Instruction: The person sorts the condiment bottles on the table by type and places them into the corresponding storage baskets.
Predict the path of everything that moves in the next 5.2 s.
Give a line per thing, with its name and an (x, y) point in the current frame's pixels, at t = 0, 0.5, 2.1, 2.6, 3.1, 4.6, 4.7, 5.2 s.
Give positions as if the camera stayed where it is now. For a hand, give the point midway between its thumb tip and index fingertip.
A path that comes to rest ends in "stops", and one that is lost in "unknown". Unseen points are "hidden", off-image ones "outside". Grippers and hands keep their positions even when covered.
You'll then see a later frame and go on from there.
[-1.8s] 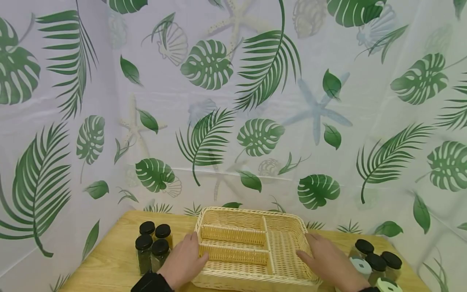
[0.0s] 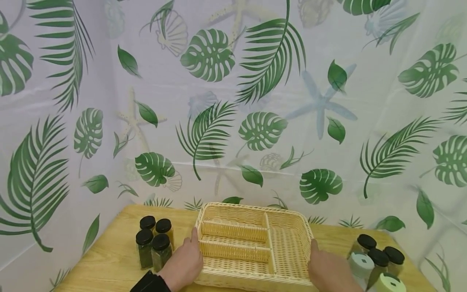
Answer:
wicker divided basket: (255, 245) (254, 249) (256, 264) stops
left hand: (209, 232) (208, 237) (201, 256) (200, 259) (200, 259) stops
right hand: (313, 243) (313, 248) (315, 271) unknown

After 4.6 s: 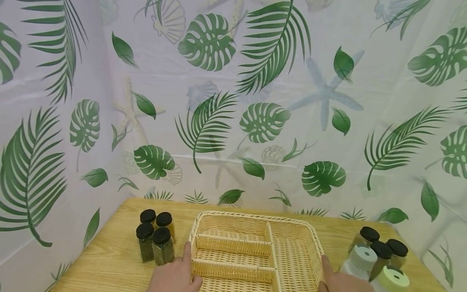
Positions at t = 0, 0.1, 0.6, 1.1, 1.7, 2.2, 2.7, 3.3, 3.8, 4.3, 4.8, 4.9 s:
black-lidded jar of green herbs: (163, 247) (163, 247) (163, 247) (163, 247) (163, 247) (163, 247) (168, 245) (168, 246) (169, 244) (173, 230) (187, 219) (192, 218)
left hand: (204, 250) (204, 250) (203, 250) (206, 249) (199, 240) (186, 230) (182, 226) (180, 228) (181, 224) (184, 211) (196, 201) (200, 200)

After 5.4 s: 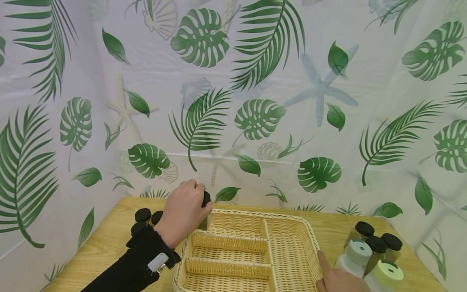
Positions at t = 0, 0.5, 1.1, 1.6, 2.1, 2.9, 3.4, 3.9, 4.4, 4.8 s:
black-lidded jar of green herbs: (204, 212) (220, 213) (235, 218) (243, 223) (249, 227) (255, 231) (255, 230) (255, 230) (253, 225) (253, 225)
left hand: (216, 195) (233, 196) (246, 199) (255, 205) (261, 209) (265, 212) (264, 215) (265, 214) (256, 207) (248, 204)

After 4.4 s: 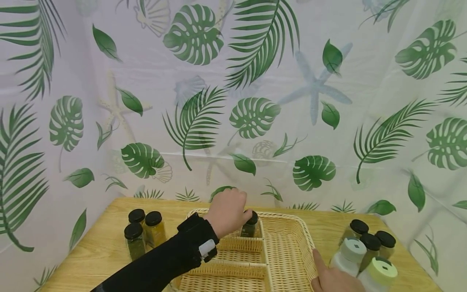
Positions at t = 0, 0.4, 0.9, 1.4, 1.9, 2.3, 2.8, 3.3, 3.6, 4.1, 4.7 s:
black-lidded jar of green herbs: (135, 241) (135, 241) (135, 241) (135, 241) (135, 241) (135, 241) (135, 241) (134, 253) (135, 252) (134, 252) (134, 248)
left hand: (251, 206) (243, 203) (230, 200) (216, 202) (195, 202) (185, 209) (169, 214) (160, 217) (158, 219) stops

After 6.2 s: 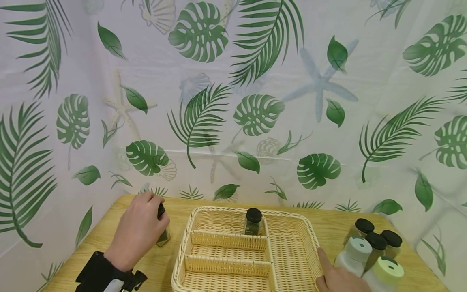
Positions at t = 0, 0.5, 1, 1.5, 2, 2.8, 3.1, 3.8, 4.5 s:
black-lidded jar of green herbs: (161, 226) (170, 219) (186, 210) (198, 206) (205, 206) (213, 215) (214, 220) (215, 225) (215, 226)
left hand: (176, 203) (184, 199) (198, 193) (210, 190) (218, 190) (225, 197) (226, 202) (227, 207) (228, 209)

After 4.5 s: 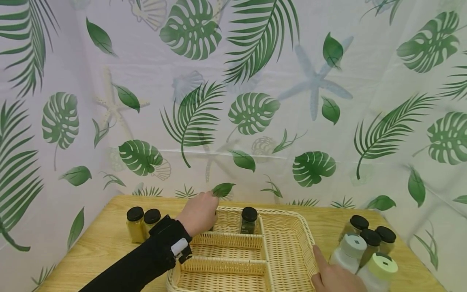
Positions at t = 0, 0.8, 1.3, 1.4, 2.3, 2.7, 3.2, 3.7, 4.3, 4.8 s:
black-lidded jar of yellow spice: (152, 220) (152, 220) (152, 220) (152, 220) (152, 220) (152, 220) (150, 233) (151, 234) stops
left hand: (223, 208) (223, 203) (213, 196) (210, 196) (177, 199) (172, 203) (172, 208) (173, 210) stops

